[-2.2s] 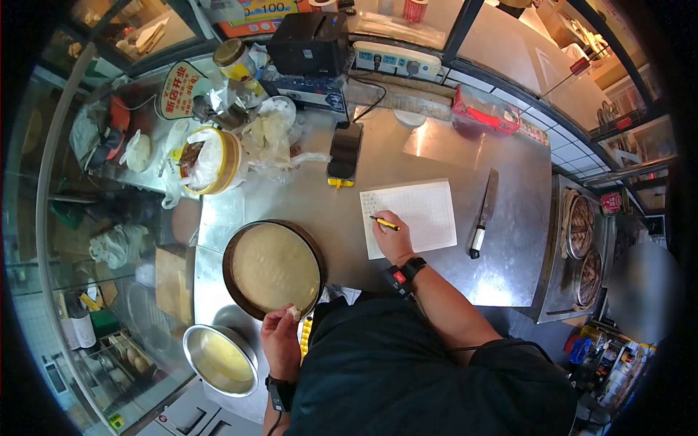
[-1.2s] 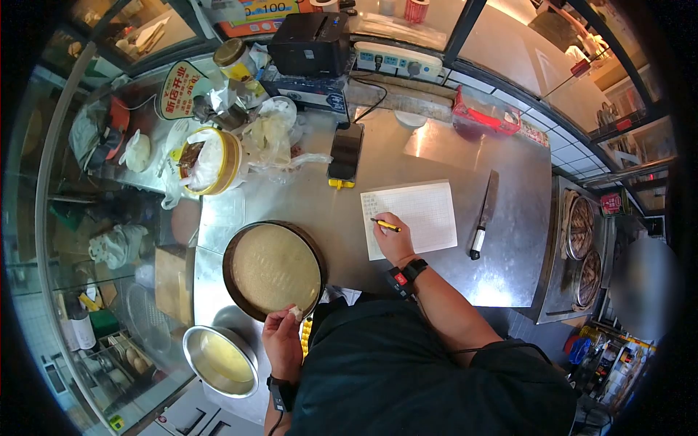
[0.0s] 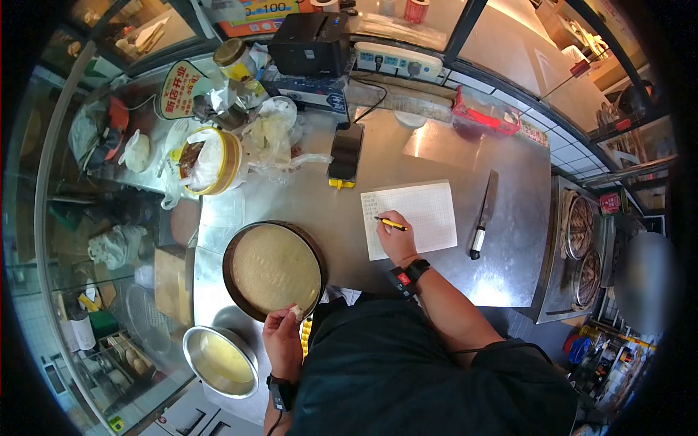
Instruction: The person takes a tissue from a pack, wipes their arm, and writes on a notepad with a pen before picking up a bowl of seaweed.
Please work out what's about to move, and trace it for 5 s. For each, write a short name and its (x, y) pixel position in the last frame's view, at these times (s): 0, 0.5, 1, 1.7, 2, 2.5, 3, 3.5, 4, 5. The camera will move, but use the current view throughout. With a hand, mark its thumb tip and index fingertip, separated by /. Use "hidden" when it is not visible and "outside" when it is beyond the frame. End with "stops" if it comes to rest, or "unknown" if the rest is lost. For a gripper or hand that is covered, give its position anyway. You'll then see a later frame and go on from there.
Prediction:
yellow and black pen: (390, 223) (387, 223) (387, 224) (390, 224) (391, 224) (393, 221) (394, 221) (399, 222) (388, 237) (328, 297)
right hand: (380, 223)/(383, 219) (380, 224)/(380, 220) (379, 224)/(380, 220) (381, 222)/(383, 219) (381, 223)/(383, 219) (383, 221)/(386, 218) (384, 222)/(386, 219) (385, 222)/(388, 218) (378, 235)/(380, 231) (313, 303)/(298, 303)

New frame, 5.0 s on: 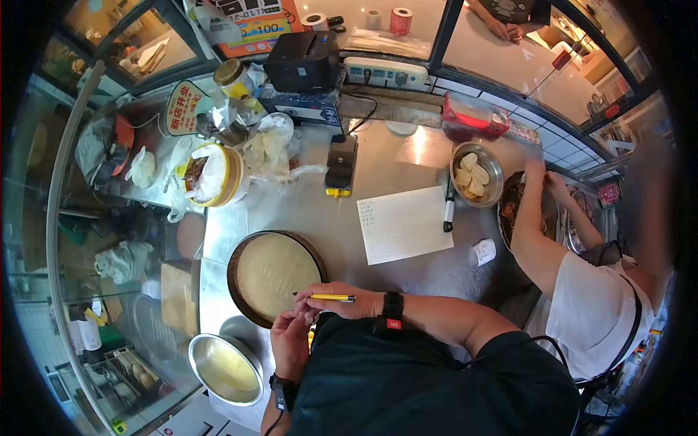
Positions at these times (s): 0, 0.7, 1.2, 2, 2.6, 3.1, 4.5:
yellow and black pen: (325, 296) (328, 290) (385, 235) stops
right hand: (311, 302)/(297, 303) (316, 295)/(304, 290) (376, 235)/(377, 229) stops

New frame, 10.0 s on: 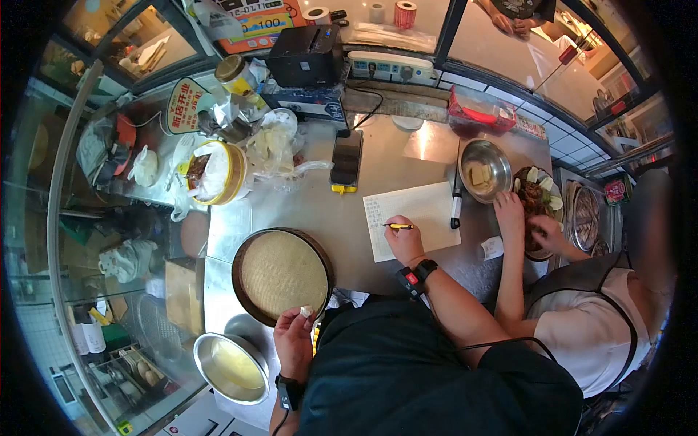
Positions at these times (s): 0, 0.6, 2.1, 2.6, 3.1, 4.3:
crumpled white tissue: (306, 311) (304, 315) outside outside hidden hidden
left hand: (302, 313)/(301, 310) (299, 317)/(297, 313) outside outside outside outside
right hand: (388, 227)/(389, 224) (386, 225)/(395, 230) outside outside outside outside

